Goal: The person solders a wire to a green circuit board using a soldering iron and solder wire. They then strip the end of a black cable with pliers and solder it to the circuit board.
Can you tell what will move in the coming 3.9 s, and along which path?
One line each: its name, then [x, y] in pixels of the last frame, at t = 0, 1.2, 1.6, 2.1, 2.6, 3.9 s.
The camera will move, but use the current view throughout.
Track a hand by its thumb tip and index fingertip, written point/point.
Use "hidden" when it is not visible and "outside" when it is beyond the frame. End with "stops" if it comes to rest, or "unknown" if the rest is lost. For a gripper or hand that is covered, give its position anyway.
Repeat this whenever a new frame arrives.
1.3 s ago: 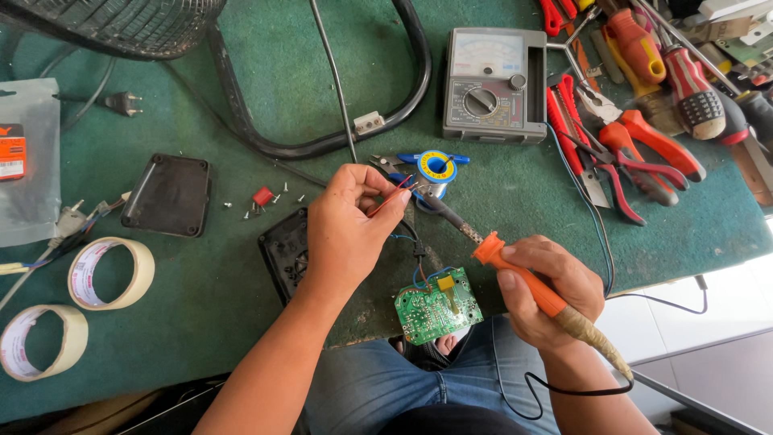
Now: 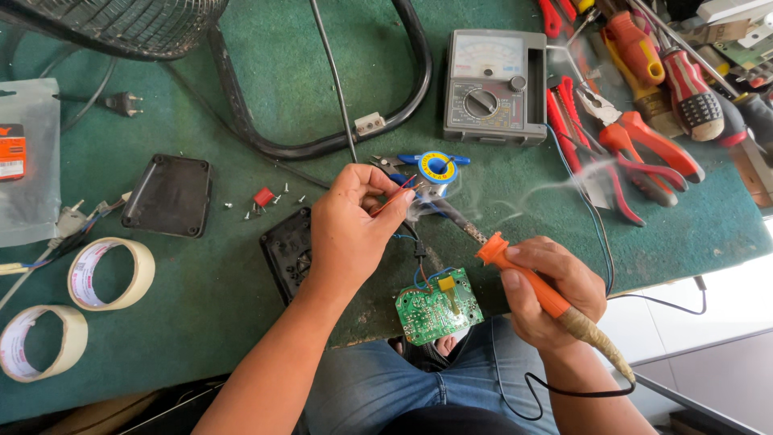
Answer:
orange soldering iron: [517, 271] [546, 276] [634, 336] [540, 344] [497, 298] [512, 265]
black cable with red and blue wire ends: [393, 197] [392, 195] [380, 204] [364, 307] [353, 298] [392, 284]
green circuit board: [437, 306] [437, 306] [437, 306] [437, 306] [452, 282] [457, 260]
left hand: [410, 195]/[389, 191] [409, 194]/[388, 191] [394, 211]/[382, 201] [393, 309]/[386, 304] [377, 297]/[375, 296] [407, 274]/[413, 275]
right hand: [506, 268]/[512, 259] [541, 277]/[542, 264] [613, 311]/[617, 302] [485, 353]/[526, 326] [433, 314]/[483, 286] [443, 287]/[503, 251]

